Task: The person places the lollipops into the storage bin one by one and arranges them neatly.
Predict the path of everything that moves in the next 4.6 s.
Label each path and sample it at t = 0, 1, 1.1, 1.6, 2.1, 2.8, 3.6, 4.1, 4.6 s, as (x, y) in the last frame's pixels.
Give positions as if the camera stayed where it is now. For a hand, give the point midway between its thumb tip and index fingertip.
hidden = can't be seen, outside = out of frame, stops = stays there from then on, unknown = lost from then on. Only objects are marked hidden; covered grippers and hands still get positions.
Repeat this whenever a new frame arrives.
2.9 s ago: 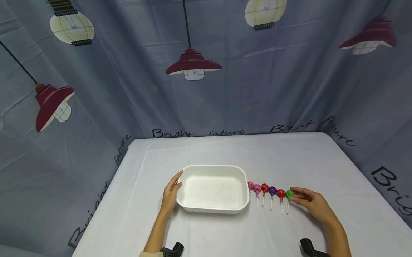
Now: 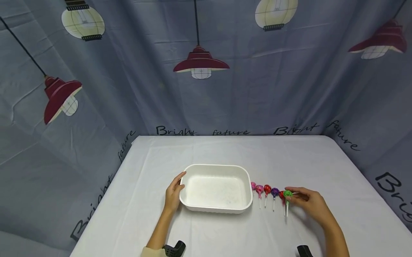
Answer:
green lollipop: (287, 195) (268, 167) (264, 165) (248, 160) (231, 161) (205, 169) (194, 180) stops
right hand: (291, 193) (272, 165) (269, 163) (253, 158) (235, 159) (209, 168) (197, 180) stops

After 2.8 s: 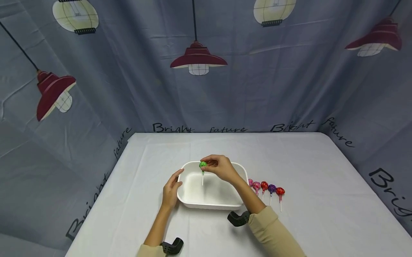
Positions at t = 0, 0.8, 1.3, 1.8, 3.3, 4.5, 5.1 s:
green lollipop: (203, 166) (191, 178) (190, 180) stops
right hand: (207, 165) (195, 177) (194, 180) (194, 179) (195, 175) (257, 157) (287, 173)

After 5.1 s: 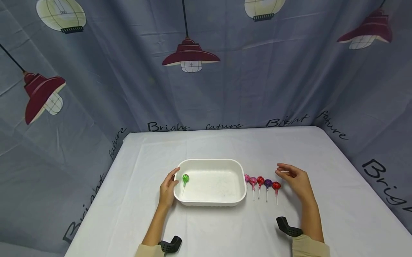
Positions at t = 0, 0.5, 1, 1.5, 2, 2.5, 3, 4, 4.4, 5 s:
red lollipop: (276, 187) (276, 187) (276, 186) (277, 188) (276, 186) (274, 180) (271, 170) (232, 158) (216, 161) (200, 167)
right hand: (282, 168) (282, 180) (280, 184) (280, 186) (280, 185) (279, 179) (275, 170) (236, 158) (221, 161) (204, 168)

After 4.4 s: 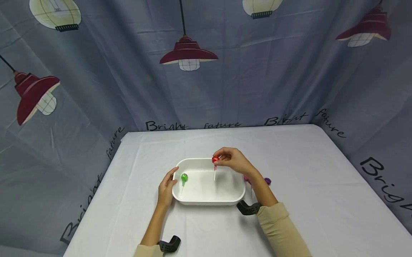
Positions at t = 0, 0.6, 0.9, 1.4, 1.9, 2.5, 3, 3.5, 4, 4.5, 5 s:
red lollipop: (215, 161) (199, 167) (194, 169) (192, 172) (192, 175) stops
right hand: (220, 161) (203, 167) (198, 169) (196, 172) (196, 175) (196, 177) (195, 178) (195, 177) (196, 175) (197, 170) (217, 159)

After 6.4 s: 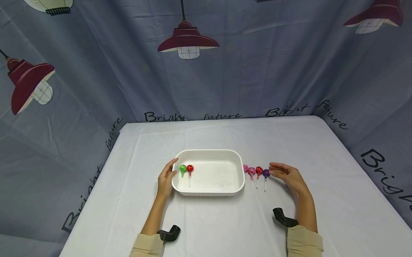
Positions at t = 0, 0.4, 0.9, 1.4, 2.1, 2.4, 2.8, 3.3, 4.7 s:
purple lollipop: (266, 174) (266, 174) (266, 173) (267, 174) (268, 172) (266, 170) (259, 165) (247, 156) (203, 157)
right hand: (275, 168) (272, 171) (271, 172) (272, 173) (272, 171) (270, 169) (264, 164) (251, 156) (207, 156)

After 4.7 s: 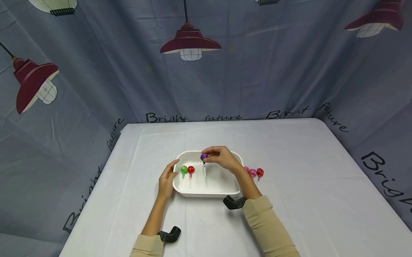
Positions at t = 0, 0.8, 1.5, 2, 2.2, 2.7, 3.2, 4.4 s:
purple lollipop: (204, 158) (198, 168) stops
right hand: (209, 157) (203, 167) (203, 170) (203, 169) (203, 169) (204, 166) (212, 159) (267, 159)

